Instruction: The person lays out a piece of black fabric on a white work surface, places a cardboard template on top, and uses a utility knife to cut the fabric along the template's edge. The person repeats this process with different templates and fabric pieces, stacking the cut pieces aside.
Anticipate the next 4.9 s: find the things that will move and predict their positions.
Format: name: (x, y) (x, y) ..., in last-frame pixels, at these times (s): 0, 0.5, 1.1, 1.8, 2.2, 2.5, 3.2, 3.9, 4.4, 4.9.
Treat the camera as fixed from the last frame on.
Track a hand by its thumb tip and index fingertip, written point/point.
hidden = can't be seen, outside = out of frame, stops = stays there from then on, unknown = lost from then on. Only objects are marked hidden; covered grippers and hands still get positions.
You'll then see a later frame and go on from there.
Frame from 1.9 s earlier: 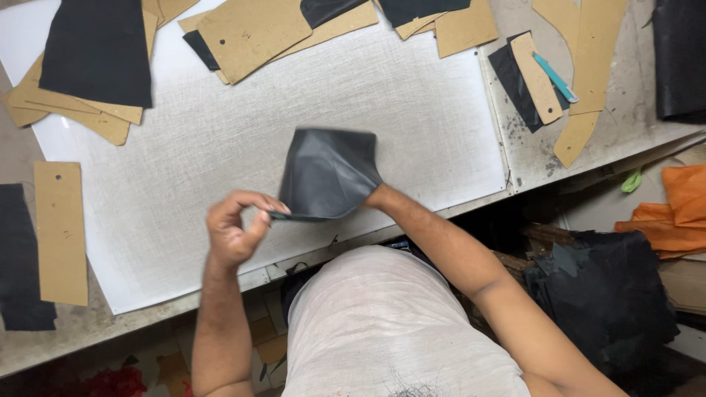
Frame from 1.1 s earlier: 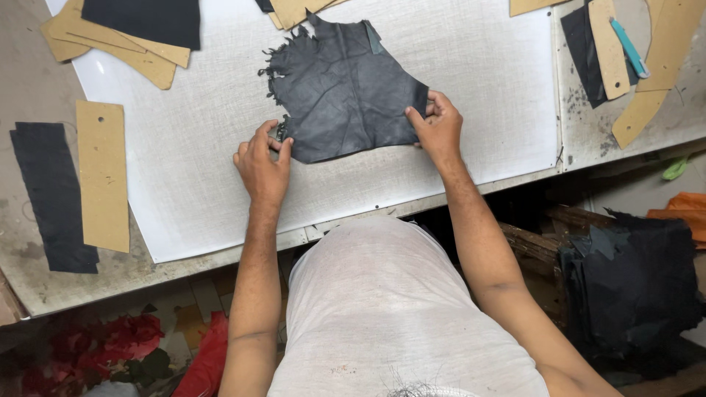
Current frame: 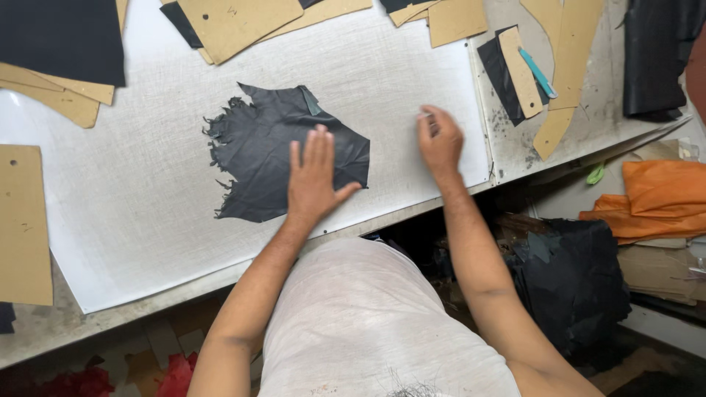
black leather piece: (285, 154) (285, 158) (288, 157) (288, 157) (288, 157) (288, 157) (263, 165) (289, 197) stops
teal utility knife: (536, 73) (546, 67) (484, 112) (437, 143) (422, 129) (401, 149) (352, 109) (308, 145) (320, 154) (322, 152)
trapezoid cardboard template: hidden hidden hidden hidden hidden hidden (319, 88) (264, 155) (270, 148) (271, 145)
black trapezoid leather panel: (61, 39) (61, 39) (61, 39) (74, 97) hidden hidden hidden (74, 113) stops
small dark leather sliver: (310, 101) (300, 66) (279, 61) stops
left hand: (359, 185)/(327, 134) (329, 118)/(313, 71) (243, 158)/(218, 129) (80, 107)/(67, 101) unknown
right hand: (426, 118)/(426, 110) (538, 87)/(544, 74) (494, 117)/(485, 102) (446, 146)/(447, 123) (434, 133)/(432, 109) (399, 142)/(385, 134) (347, 80)/(354, 67) (319, 134)/(313, 124) (326, 153)/(324, 136) (327, 154)/(327, 144)

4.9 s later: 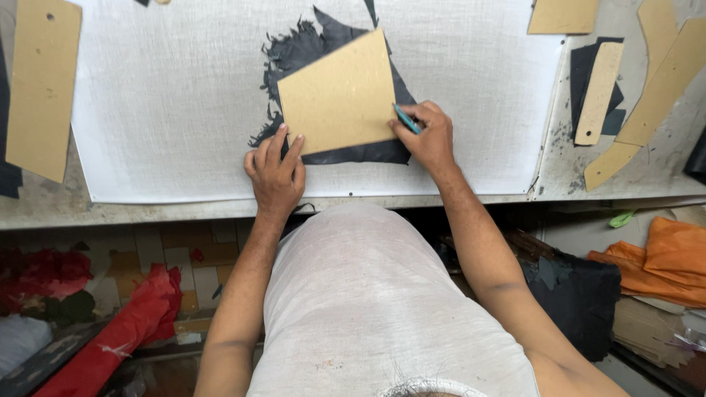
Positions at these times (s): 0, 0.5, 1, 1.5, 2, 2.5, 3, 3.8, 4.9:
teal utility knife: (406, 119) (402, 17) (399, 15) (410, 6) (408, 130) (406, 126) (407, 120) (407, 117) (244, 78)
trapezoid cardboard template: (340, 95) (334, 100) (334, 101) (337, 97) (344, 104) (339, 97) (339, 89) (340, 89) (329, 111)
left hand: (297, 160)/(300, 140) (388, 123)/(377, 83) (386, 128)/(378, 84) (390, 120)/(379, 76) (302, 151)/(288, 127) (307, 147)/(292, 126) (309, 147)/(292, 126) (307, 143)/(295, 122) (343, 141)/(314, 112)
right hand: (392, 124)/(396, 114) (376, 43)/(392, 22) (383, 35)/(396, 38) (394, 4)/(395, 5) (395, 137)/(398, 118) (396, 125)/(396, 109) (396, 123)/(397, 107) (395, 121)/(396, 107) (267, 131)/(250, 141)

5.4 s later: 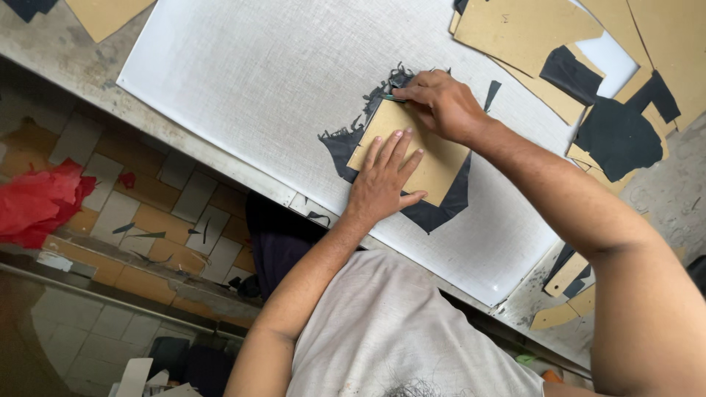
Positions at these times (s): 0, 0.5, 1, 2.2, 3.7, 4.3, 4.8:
teal utility knife: (395, 97) (504, 131) (480, 154) (454, 231) (374, 120) (415, 61) (521, 215)
trapezoid cardboard template: (417, 154) (402, 146) (398, 144) (405, 162) (427, 158) (406, 164) (401, 177)
ragged black leather offcut: hidden hidden hidden hidden (394, 85) (400, 72) (501, 221)
left hand: (426, 196)/(421, 151) (426, 195)/(425, 151) (438, 210)/(455, 154) (399, 164)/(448, 164) (431, 196)/(422, 150) (418, 187)/(415, 157) (406, 199)/(406, 142)
right hand: (408, 110)/(394, 97) (513, 144)/(510, 128) (473, 178)/(484, 161) (449, 225)/(440, 213) (382, 111)/(369, 116) (401, 66)/(408, 57) (508, 227)/(508, 217)

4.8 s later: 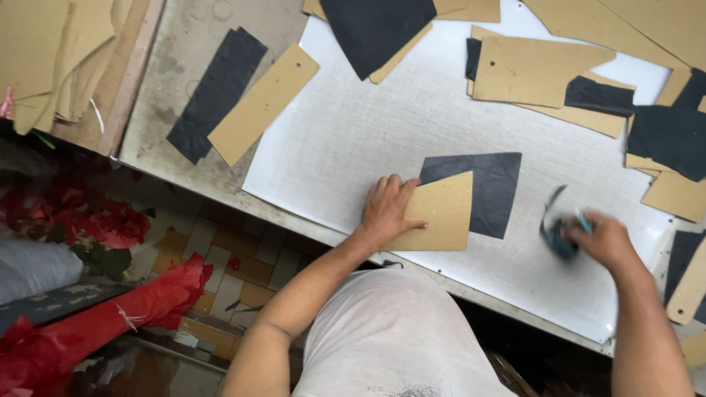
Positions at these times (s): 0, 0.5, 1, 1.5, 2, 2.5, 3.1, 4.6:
black leather piece: (488, 190) (488, 190) (480, 197) (542, 215) (402, 163) (388, 194) (222, 166) (190, 122)
teal utility knife: (582, 223) (559, 276) (586, 210) stops
trapezoid cardboard template: (438, 214) (360, 96) outside stops
black trapezoid leather panel: (377, 29) (377, 29) (396, 112) (402, 167) (450, 151) (387, 168) (251, 105) hidden
long rectangular cardboard template with hole: (264, 105) (264, 105) (264, 105) (264, 105) (264, 105) (264, 105) (275, 146) (226, 128)
right hand: (567, 239)/(565, 228) (545, 276)/(550, 269) (534, 213)/(558, 206) (563, 208)/(565, 217) (398, 205)/(408, 174) (402, 191)/(425, 151) (265, 143)/(261, 102) (412, 231)/(417, 203)

